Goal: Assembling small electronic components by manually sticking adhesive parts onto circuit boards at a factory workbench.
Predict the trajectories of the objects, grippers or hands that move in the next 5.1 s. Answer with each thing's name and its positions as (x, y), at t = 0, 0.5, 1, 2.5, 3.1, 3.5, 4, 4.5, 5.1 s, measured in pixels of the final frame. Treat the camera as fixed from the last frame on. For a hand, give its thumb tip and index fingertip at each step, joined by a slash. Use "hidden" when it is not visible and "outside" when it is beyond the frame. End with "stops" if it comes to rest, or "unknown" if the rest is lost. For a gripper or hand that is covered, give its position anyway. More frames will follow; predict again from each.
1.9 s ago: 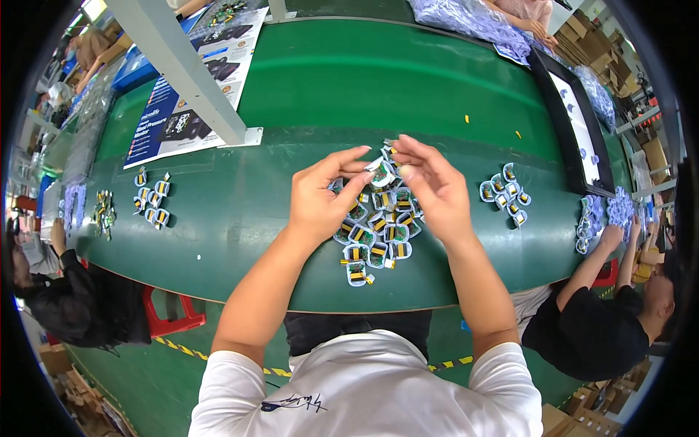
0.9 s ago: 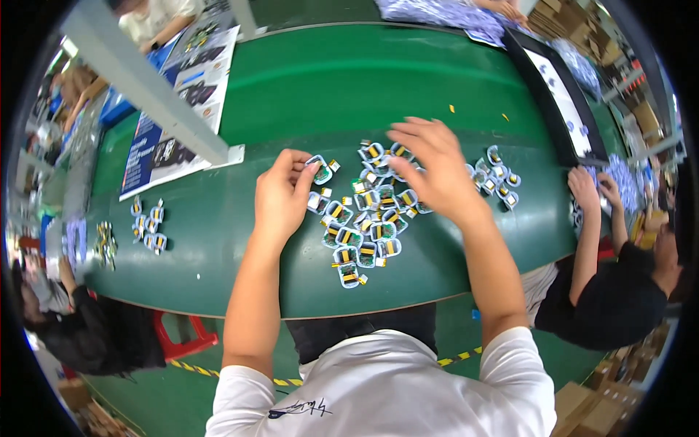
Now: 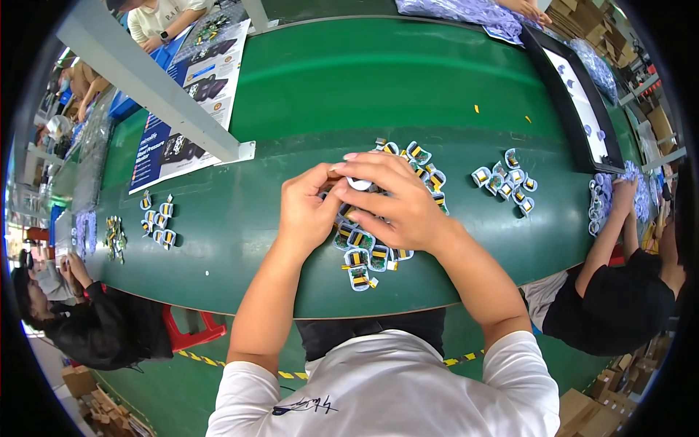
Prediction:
white casing with circuit board: (359, 181) (360, 186) (363, 178) (372, 189) (377, 196) (370, 191) (362, 191) (348, 164) (353, 167)
small yellow backing strip: hidden hidden hidden hidden hidden (366, 187) (400, 140) (416, 117) (413, 121)
left hand: (343, 184)/(350, 173) (348, 182)/(355, 169) (354, 183)/(360, 170) (357, 182)/(364, 172) (358, 194)/(366, 183) (357, 190)/(360, 176) (355, 188)/(357, 175) (341, 166)/(343, 154) (344, 168)/(346, 157)
right hand: (359, 206)/(347, 184) (364, 202)/(364, 170) (369, 194)/(368, 165) (382, 180)/(382, 176) (381, 185)/(382, 184) (377, 186)/(378, 186) (369, 191)/(369, 182) (429, 118)/(421, 105) (383, 184)/(375, 176)

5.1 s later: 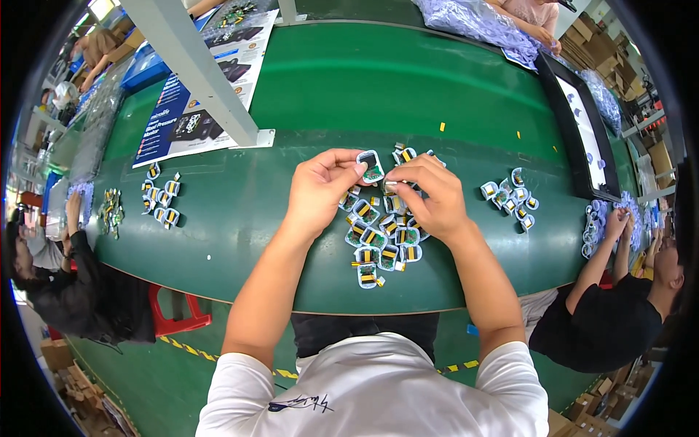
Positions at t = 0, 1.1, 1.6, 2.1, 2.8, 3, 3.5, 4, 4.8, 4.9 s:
white casing with circuit board: (370, 167) (381, 184) (383, 186) (381, 184) (376, 172) (379, 170) (380, 170) (475, 191) (486, 190) (486, 190)
white casing with circuit board: (348, 201) (348, 201) (348, 201) (348, 201) (348, 201) (348, 201) (348, 201) (348, 201) (341, 169) (344, 163)
left hand: (361, 167)/(363, 157) (372, 185)/(379, 171) (372, 189)/(380, 175) (373, 186)/(378, 172) (368, 181)/(374, 166) (368, 179)/(374, 164) (367, 176)/(370, 160) (338, 190)/(328, 174) (336, 171)/(329, 170) (337, 161)/(334, 156)
right hand: (398, 187)/(392, 177) (394, 184)/(396, 180) (392, 186)/(395, 185) (394, 182)/(398, 178) (383, 189)/(387, 177) (384, 188)/(385, 176) (405, 172)/(397, 144) (482, 192)/(487, 184) (411, 178)/(409, 160) (396, 184)/(396, 160)

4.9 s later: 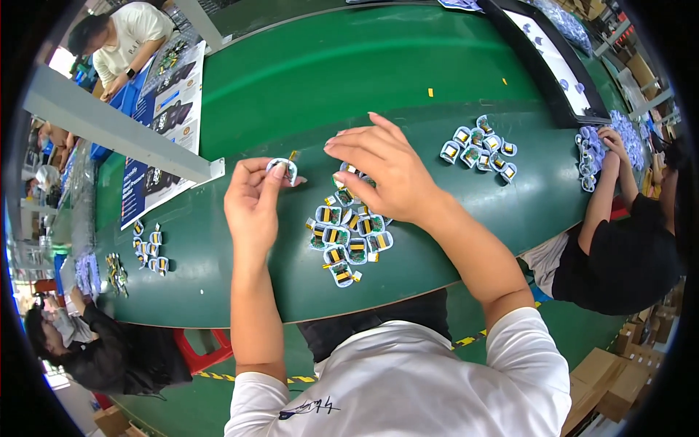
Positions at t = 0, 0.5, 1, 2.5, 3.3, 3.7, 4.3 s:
white casing with circuit board: (282, 172) (335, 186) (332, 185) (320, 176) (323, 178) (322, 179) (324, 185)
left hand: (283, 170)/(280, 165) (329, 184)/(329, 173) (324, 187)/(328, 181) (321, 177)/(329, 172) (322, 178)/(331, 181) (322, 179)/(331, 174) (314, 183)/(324, 179)
right hand: (345, 174)/(335, 151) (339, 180)/(336, 171) (333, 201)/(328, 178) (343, 199)/(331, 177) (334, 199)/(328, 175) (330, 199)/(329, 176) (337, 182)/(334, 164)

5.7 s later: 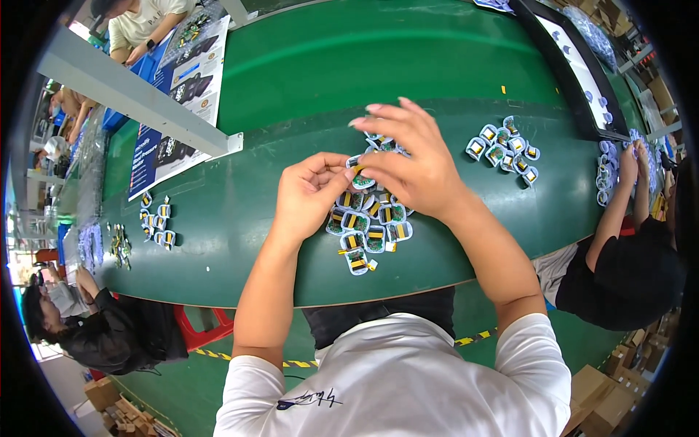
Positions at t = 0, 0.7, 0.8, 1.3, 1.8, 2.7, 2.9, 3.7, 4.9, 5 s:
white casing with circuit board: (360, 172) (337, 151) (333, 147) (336, 152) (336, 149) (347, 158) (348, 158) (355, 167) (340, 151) (339, 151)
small yellow backing strip: (357, 168) (391, 86) (384, 86) stops
left hand: (350, 171)/(353, 162) (332, 151)/(336, 143) (328, 148)/(331, 140) (329, 154)/(329, 139) (332, 152)/(335, 139) (343, 157)/(347, 146) (345, 156)/(350, 146) (351, 168)/(362, 151) (338, 157)/(342, 139) (336, 155)/(341, 137)
right hand: (372, 168)/(374, 157) (423, 78)/(415, 71) (423, 82)/(412, 71) (351, 150)/(345, 150) (357, 158)/(356, 139) (365, 174)/(359, 165) (365, 170)/(356, 160) (370, 165)/(367, 158) (367, 169)/(364, 150) (366, 169)/(364, 150)

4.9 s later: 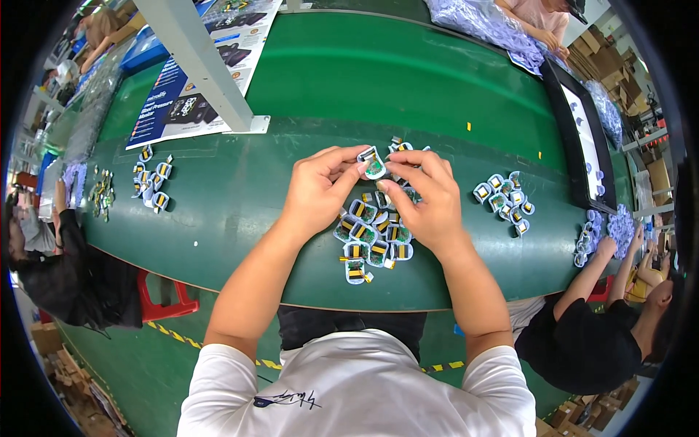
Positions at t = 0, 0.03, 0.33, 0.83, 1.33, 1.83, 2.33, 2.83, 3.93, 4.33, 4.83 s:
white casing with circuit board: (371, 163) (371, 162) (372, 165) (378, 172) (468, 174) (500, 185) stops
white casing with circuit board: hidden hidden hidden hidden (388, 197) (387, 195) (366, 166) (374, 167) (373, 175) (368, 159) (372, 174)
left hand: (361, 167)/(369, 152) (360, 165)/(368, 150) (362, 167)/(369, 151) (365, 170)/(376, 160) (375, 184)/(363, 181) (379, 183)/(365, 186) (354, 154)/(344, 159) (368, 167)/(374, 164) (360, 173)/(372, 159) (360, 168)/(368, 154) (357, 169)/(371, 156)
right hand: (386, 186)/(389, 168) (385, 186)/(389, 168) (383, 185)/(388, 172) (374, 192)/(381, 178) (462, 182)/(472, 176) (496, 194)/(505, 187) (377, 181)/(387, 168) (387, 168)/(387, 158) (385, 184)/(390, 177) (386, 186)/(389, 177) (379, 200)/(387, 192)

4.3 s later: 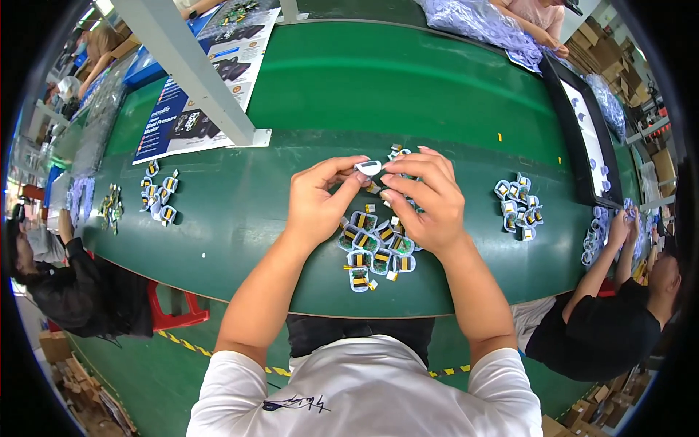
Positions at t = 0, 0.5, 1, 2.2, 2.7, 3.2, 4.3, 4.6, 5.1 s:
white casing with circuit board: (368, 168) (371, 183) (371, 183) (388, 198) (388, 198) (385, 197) (386, 199) (378, 188) (366, 175)
left hand: (361, 178)/(368, 163) (358, 179)/(371, 165) (357, 179)/(369, 167) (368, 192)/(377, 187) (368, 194)/(376, 187) (366, 194)/(375, 187) (368, 196)/(372, 189) (369, 188)/(372, 179) (358, 173)/(360, 164)
right hand: (387, 195)/(389, 186) (380, 209)/(388, 201) (378, 209)/(387, 202) (393, 187)/(386, 178) (392, 186)/(386, 178) (391, 185)/(386, 177) (390, 188)/(384, 179) (389, 185)/(386, 174) (421, 146)/(420, 143)

